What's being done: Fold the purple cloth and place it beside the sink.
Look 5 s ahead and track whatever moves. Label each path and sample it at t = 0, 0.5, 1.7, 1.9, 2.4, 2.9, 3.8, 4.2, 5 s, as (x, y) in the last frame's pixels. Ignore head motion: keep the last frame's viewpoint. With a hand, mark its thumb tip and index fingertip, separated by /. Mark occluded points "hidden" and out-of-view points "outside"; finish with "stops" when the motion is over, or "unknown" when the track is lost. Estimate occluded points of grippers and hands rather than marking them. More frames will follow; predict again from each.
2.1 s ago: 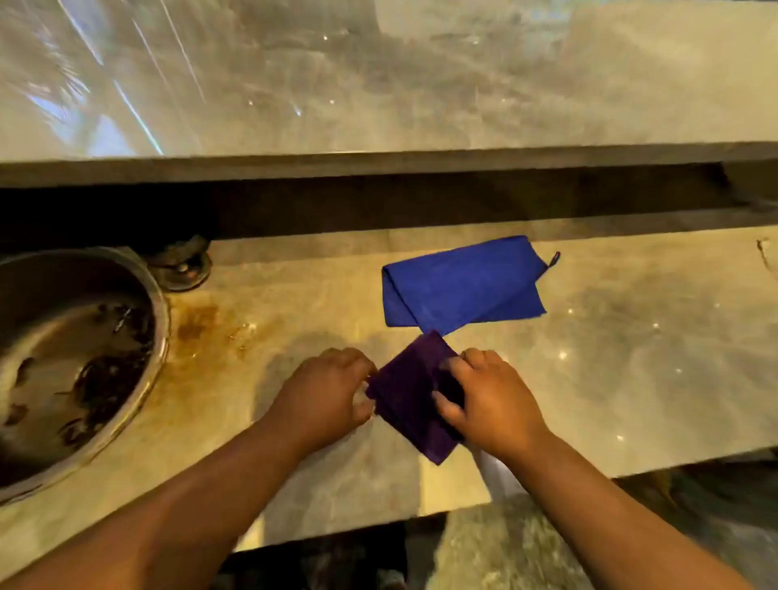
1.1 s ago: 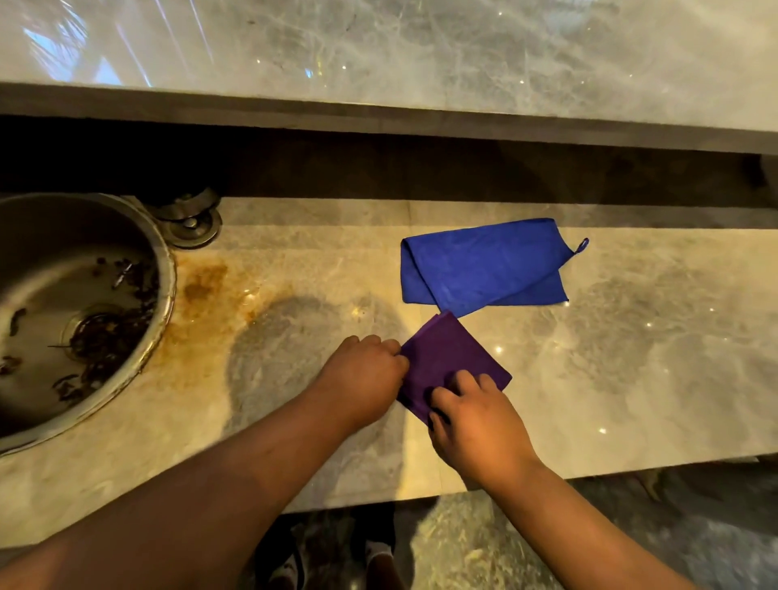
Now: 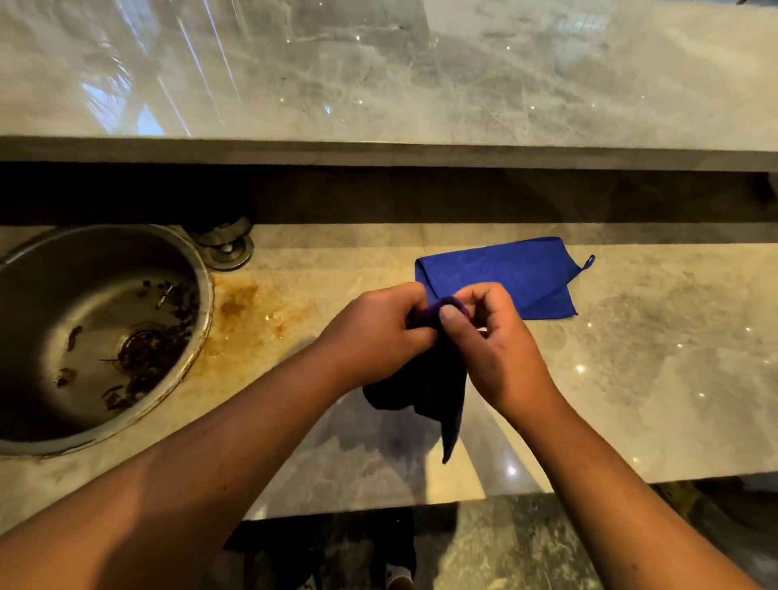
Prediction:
purple cloth: (432, 371) (293, 380) (224, 365) (229, 368) (259, 280) (229, 389) (238, 334) (226, 399) (256, 359)
left hand: (425, 330)/(415, 325) (268, 383)/(278, 362) (211, 420)/(231, 389) (220, 429)/(233, 401) (236, 296)/(260, 275) (206, 430)/(226, 421) (240, 374)/(240, 351) (218, 414)/(224, 395) (231, 290)/(259, 292)
right hand: (431, 319)/(440, 309) (357, 378)/(341, 372) (257, 406)/(256, 396) (265, 393)/(258, 377) (287, 286)/(270, 267) (279, 417)/(246, 395) (265, 371)/(255, 339) (255, 394)/(250, 397) (322, 332)/(309, 356)

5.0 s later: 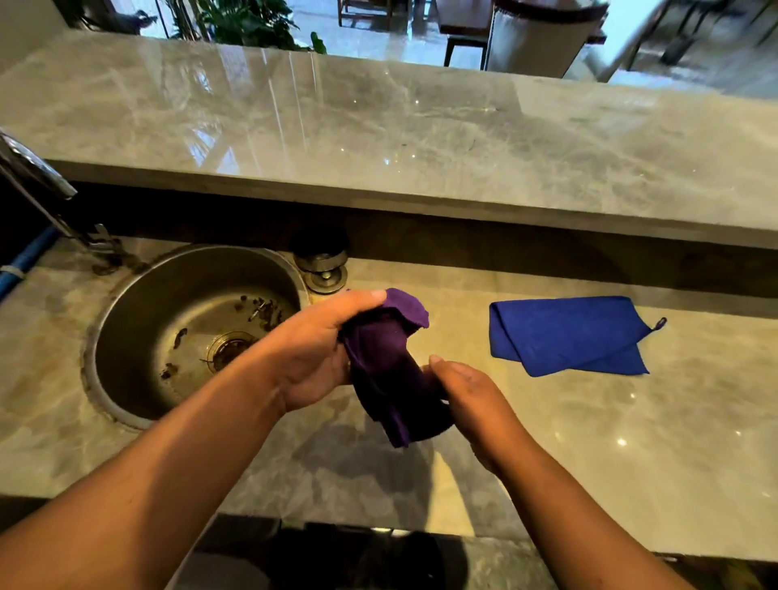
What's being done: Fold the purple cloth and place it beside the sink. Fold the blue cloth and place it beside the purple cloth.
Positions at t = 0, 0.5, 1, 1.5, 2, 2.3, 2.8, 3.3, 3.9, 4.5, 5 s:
purple cloth: (391, 367) (376, 358) (361, 349) (400, 333) (417, 329) (422, 368) (449, 323) (449, 277) stops
blue cloth: (569, 335) (569, 335) (569, 335) (569, 335) (569, 335) (569, 335) (569, 335) (569, 335) (564, 329) (501, 332) (375, 295)
left hand: (386, 308)/(394, 313) (386, 314)/(390, 326) (360, 293)/(366, 303) (322, 305)/(318, 284) (369, 298)/(350, 313) (430, 331)/(436, 339) (436, 319)/(439, 304) (433, 273)/(417, 267) (554, 348)/(547, 334) (496, 282)/(481, 302) (366, 243)/(340, 251)
right hand: (434, 354)/(415, 374) (371, 343)/(356, 347) (403, 336)/(392, 349) (494, 324)/(502, 301) (480, 323)/(479, 342) (424, 350)/(433, 333) (474, 305)/(458, 288) (476, 278)/(478, 259) (602, 353)/(589, 329) (543, 305)/(540, 305) (443, 267)/(433, 269)

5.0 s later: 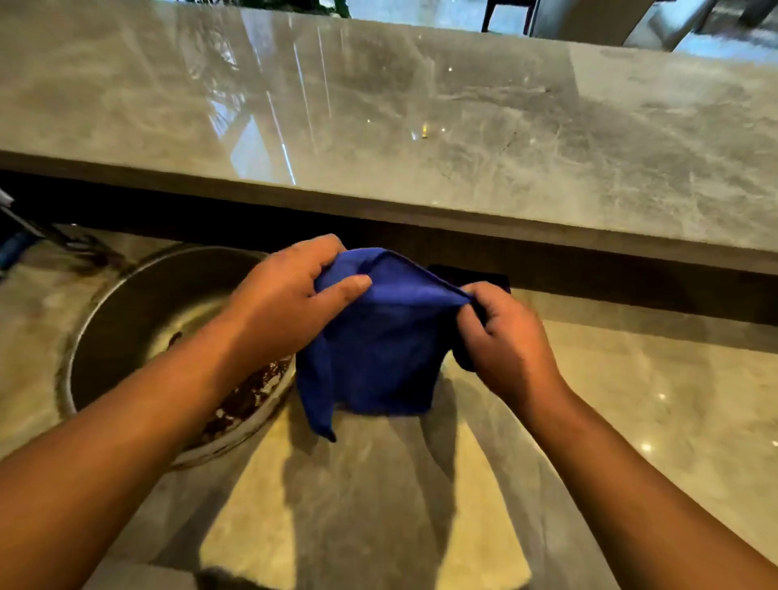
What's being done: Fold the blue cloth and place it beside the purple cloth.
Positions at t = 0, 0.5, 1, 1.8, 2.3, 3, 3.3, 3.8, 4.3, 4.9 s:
blue cloth: (374, 335) (357, 419) (247, 487) (368, 349) (366, 459) (384, 352) (366, 388) (306, 487) (306, 498) (385, 408)
left hand: (359, 284)/(327, 290) (350, 462)/(353, 406) (220, 571)/(233, 495) (368, 355)/(367, 317) (342, 552)/(354, 490) (383, 358)/(382, 318) (354, 437)/(356, 395) (266, 528)/(270, 489) (247, 501)/(219, 510) (287, 416)/(287, 345)
right hand: (461, 308)/(449, 308) (377, 458)/(367, 415) (260, 526)/(252, 475) (372, 342)/(380, 307) (370, 521)/(374, 462) (393, 353)/(399, 320) (370, 425)/(376, 382) (340, 521)/(336, 491) (384, 477)/(385, 474) (511, 405)/(528, 326)

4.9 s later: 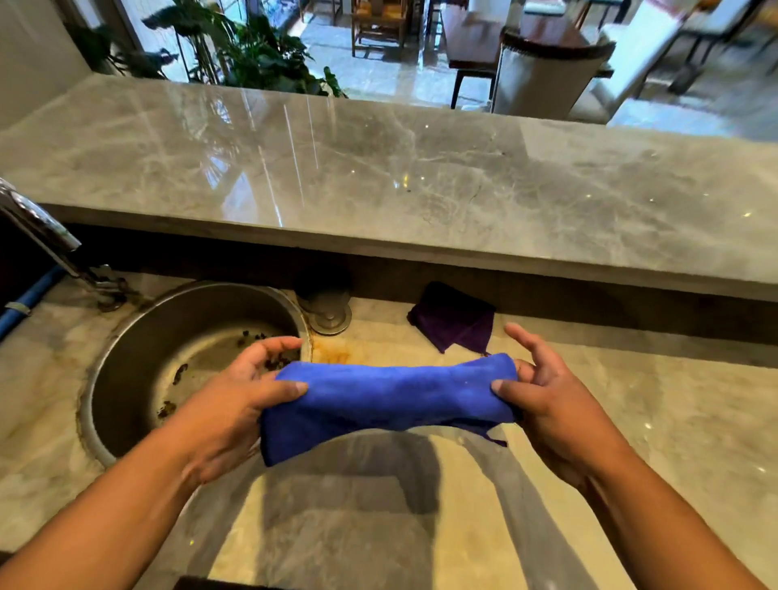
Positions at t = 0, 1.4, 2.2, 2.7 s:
blue cloth: (389, 398) (544, 418) (550, 357) (540, 364)
left hand: (313, 402)/(309, 350) (546, 369)/(547, 366) (529, 344)/(528, 321) (531, 365)/(518, 347)
right hand: (489, 393)/(499, 330) (561, 409)/(554, 376) (577, 360)/(583, 332) (555, 380)/(559, 370)

